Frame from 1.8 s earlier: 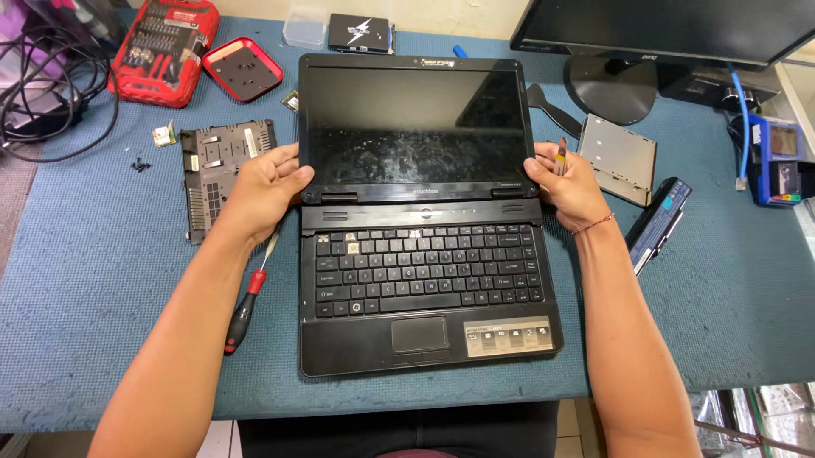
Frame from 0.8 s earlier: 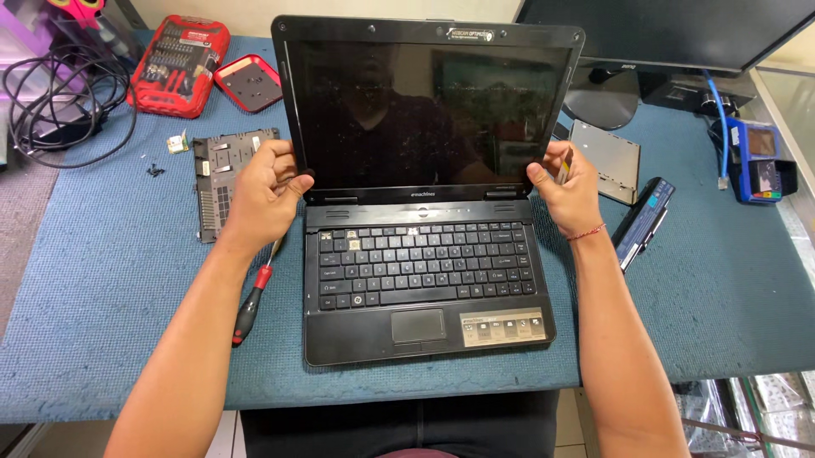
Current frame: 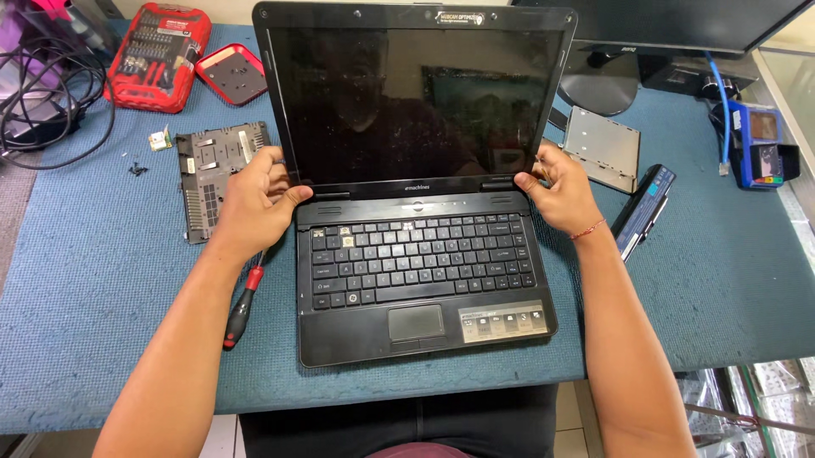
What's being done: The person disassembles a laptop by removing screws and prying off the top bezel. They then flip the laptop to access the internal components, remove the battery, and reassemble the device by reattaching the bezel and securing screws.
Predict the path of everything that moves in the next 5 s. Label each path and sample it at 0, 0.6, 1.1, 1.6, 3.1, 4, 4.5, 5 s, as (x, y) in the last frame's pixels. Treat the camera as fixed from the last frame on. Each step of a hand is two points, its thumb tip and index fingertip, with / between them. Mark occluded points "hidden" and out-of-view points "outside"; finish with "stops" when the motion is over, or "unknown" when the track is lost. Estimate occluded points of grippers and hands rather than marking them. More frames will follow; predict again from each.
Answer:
left hand: (313, 186)/(302, 154) (295, 172)/(294, 158) (285, 152)/(293, 150) (287, 158)/(293, 142) (311, 242)/(297, 178) (303, 235)/(300, 210) (304, 241)/(302, 212) (310, 237)/(295, 211)
right hand: (518, 173)/(519, 149) (524, 158)/(521, 173) (520, 143)/(523, 172) (515, 155)/(522, 182) (522, 223)/(531, 210) (530, 218)/(535, 207) (524, 220)/(531, 205) (526, 220)/(526, 204)

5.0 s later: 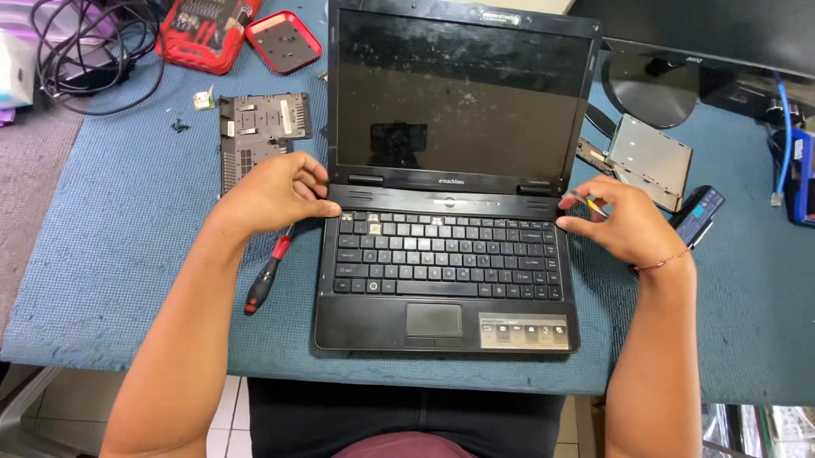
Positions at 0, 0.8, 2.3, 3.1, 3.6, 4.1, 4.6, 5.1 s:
flat metal pry tool with yellow label: (588, 204) (586, 211) (531, 219) (577, 182) (567, 199) (559, 199) stops
left hand: (338, 214)/(326, 186) (342, 206)/(347, 201) (367, 197)/(373, 185) (499, 227)/(502, 207) (500, 214)/(500, 209) (509, 209)/(506, 215) (511, 207)/(503, 210) (513, 206)/(501, 210)
right hand: (561, 225)/(562, 209) (558, 226)/(553, 206) (540, 205)/(530, 204) (533, 209)/(580, 163) (526, 217)/(554, 193) (525, 214)/(554, 199) stops

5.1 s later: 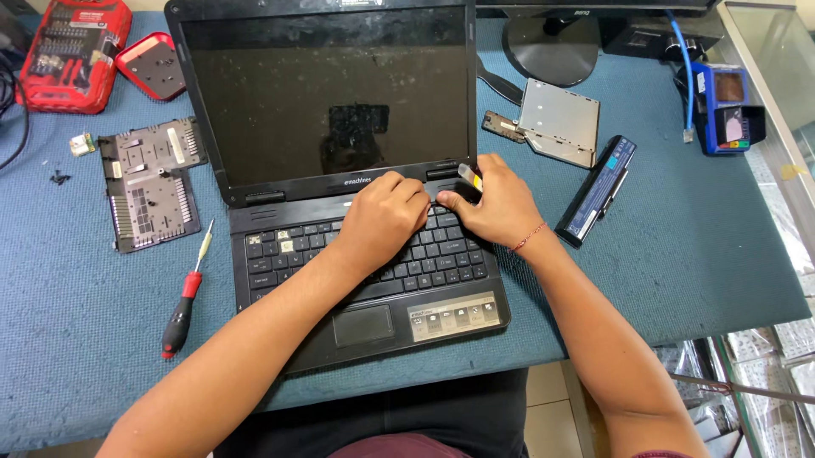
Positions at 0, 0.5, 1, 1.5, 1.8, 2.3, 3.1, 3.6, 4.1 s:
black laptop: (354, 196) (354, 194) (358, 198) (359, 198) (362, 205) (368, 240) (373, 273) (375, 330) (369, 319)
flat metal pry tool with yellow label: (472, 179) (479, 173) (479, 179) (473, 187) (477, 190) (529, 147) (515, 160) (601, 246) (487, 361)
left hand: (427, 195)/(418, 201) (428, 194)/(420, 201) (395, 131)/(382, 96) (324, 47)/outside (333, 63)/outside (337, 150)/(276, 112) (311, 328)/(316, 318) (284, 386)/(309, 361) (314, 400)/(331, 390)
right hand: (444, 196)/(472, 182) (442, 199)/(474, 183) (445, 204)/(459, 170) (444, 239)/(460, 168) (445, 235)/(459, 155) (513, 142)/(491, 164) (483, 162)/(476, 166) (541, 242)/(526, 246) (459, 366)/(464, 348)

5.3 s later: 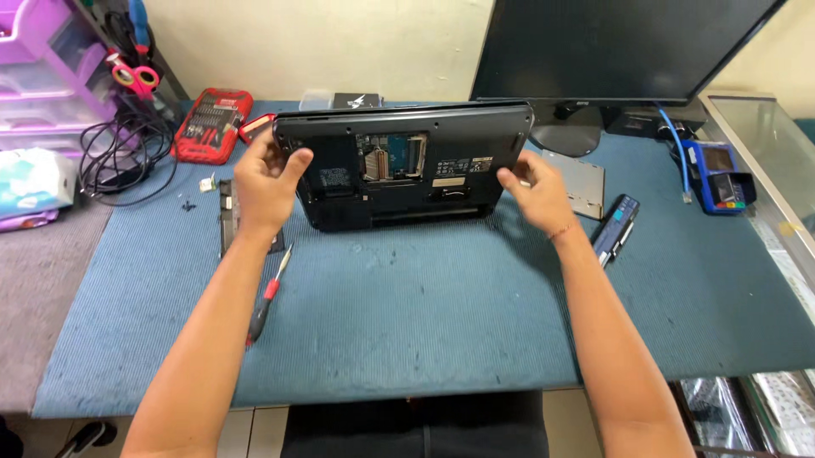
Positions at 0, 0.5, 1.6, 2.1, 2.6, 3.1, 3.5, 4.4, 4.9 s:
black laptop: (401, 165) (399, 156) (403, 179) (402, 180) (408, 180) (397, 174) stops
left hand: (308, 151)/(293, 128) (309, 174)/(289, 143) (315, 185)/(302, 158) (315, 185)/(304, 162) (315, 187)/(301, 164) (306, 178)/(293, 152) (304, 179)/(290, 151) stops
right hand: (502, 173)/(507, 159) (497, 178)/(489, 165) (498, 205)/(499, 199) (497, 202)/(496, 198) (499, 203)/(493, 200) (490, 203)/(489, 201) (488, 202)/(485, 197) (487, 203)/(487, 194) (495, 207)/(497, 192)

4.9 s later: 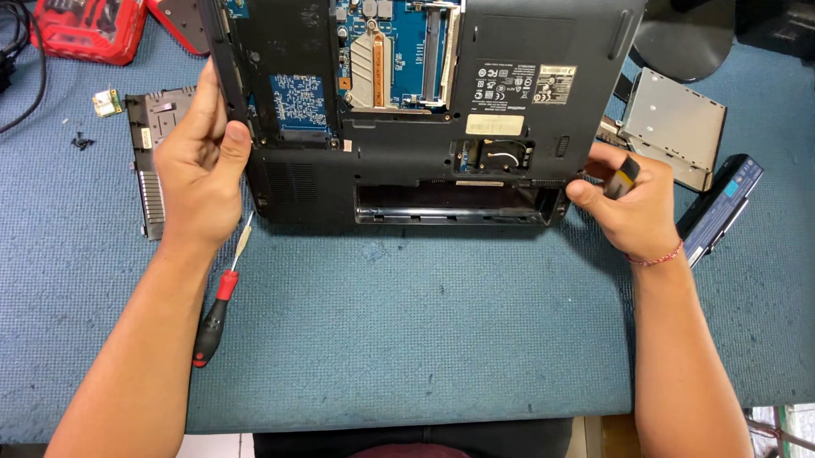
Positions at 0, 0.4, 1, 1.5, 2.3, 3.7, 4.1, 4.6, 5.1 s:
black laptop: (418, 108) (428, 100) (416, 120) (426, 157) (441, 218) (453, 218) (453, 218) (453, 218) (438, 227)
flat metal pry tool with yellow label: (621, 179) (660, 182) (655, 192) (652, 191) hidden (433, 97) (429, 114) stops
red and black screwdriver: (223, 298) (223, 298) (223, 298) (223, 298) (223, 298) hidden (253, 332) (354, 311) (592, 197)
left hand: (245, 122)/(210, 64) (227, 123)/(186, 54) (207, 132)/(170, 65) (223, 141)/(187, 73) (305, 168)/(303, 134) (252, 236)/(258, 196) (261, 248)/(276, 201) (324, 204)/(324, 155) (426, 162)/(409, 129)
right hand: (570, 184)/(571, 151) (602, 189)/(597, 155) (597, 198)/(590, 168) (604, 207)/(590, 188) (593, 183)/(602, 211) (418, 122)/(408, 97) (300, 206)/(290, 185) (374, 277)/(341, 267) (576, 195)/(565, 153)

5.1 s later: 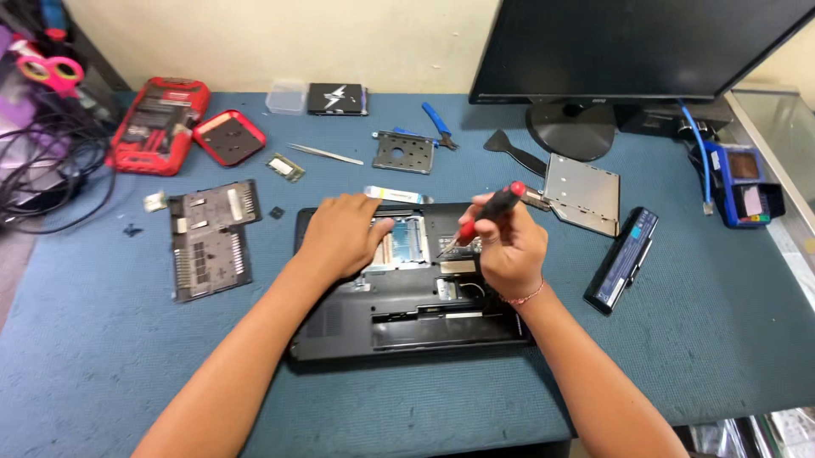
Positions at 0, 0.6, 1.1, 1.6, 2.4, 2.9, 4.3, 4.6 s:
red and black screwdriver: (481, 220) (457, 225) (458, 207) (448, 208) (449, 210) (448, 214) (444, 233) (449, 224)
left hand: (390, 222)/(378, 202) (393, 202)/(391, 183) (446, 205)/(473, 203) (463, 205)/(460, 200) (477, 205)/(442, 198) (481, 211)/(437, 203) (472, 212)/(466, 206) (476, 215)/(452, 207)
right hand: (480, 224)/(475, 202) (443, 235)/(460, 227) (429, 237)/(460, 233) (432, 231)/(446, 232) (431, 246)/(459, 215) (432, 240)/(451, 229) (434, 247)/(440, 219) (429, 246)/(443, 231)

